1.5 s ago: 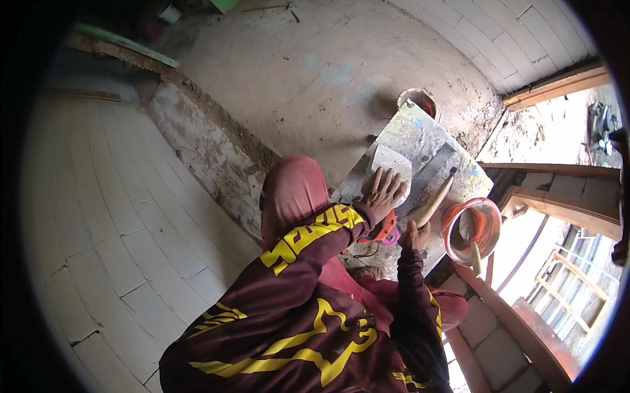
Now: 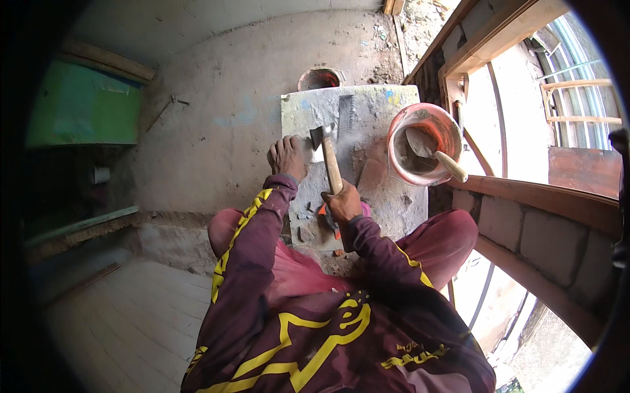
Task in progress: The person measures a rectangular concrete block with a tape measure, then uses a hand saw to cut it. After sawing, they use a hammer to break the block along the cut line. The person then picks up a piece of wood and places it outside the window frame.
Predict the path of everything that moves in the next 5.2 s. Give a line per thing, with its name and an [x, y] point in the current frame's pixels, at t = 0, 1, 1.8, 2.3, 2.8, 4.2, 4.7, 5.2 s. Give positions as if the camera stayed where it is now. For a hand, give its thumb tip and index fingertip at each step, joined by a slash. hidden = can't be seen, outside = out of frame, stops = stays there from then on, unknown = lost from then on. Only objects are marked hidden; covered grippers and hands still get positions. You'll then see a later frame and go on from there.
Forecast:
wooden-handled hatchet hammer: [330, 162] [343, 161] [337, 160] [359, 154] [332, 156] [334, 139] [342, 152] [328, 169]
white concrete block piece: [306, 150] [309, 159] [304, 159] stops
left hand: [308, 161]/[294, 139] [305, 170]/[301, 150] [306, 173]/[300, 153] [310, 177]/[304, 159] [308, 176]/[303, 160] [306, 178]/[300, 161] [308, 173]/[291, 149] [308, 170]/[292, 147]
right hand: [323, 191]/[333, 185] [333, 189]/[338, 181] [335, 190]/[341, 181] [339, 184]/[344, 180] [339, 186]/[341, 180] [335, 171]/[336, 172] [332, 181]/[337, 178] [330, 202]/[333, 194]

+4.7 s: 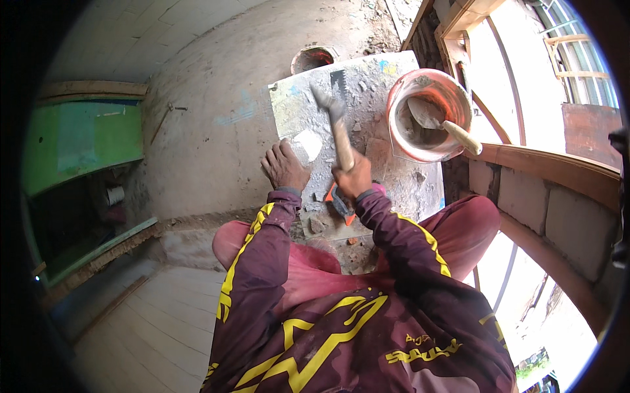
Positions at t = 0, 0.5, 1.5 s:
wooden-handled hatchet hammer: [340, 136] [327, 156] [334, 152]
right hand: [333, 169]/[338, 164] [334, 192]/[337, 182] [338, 192]/[340, 182]

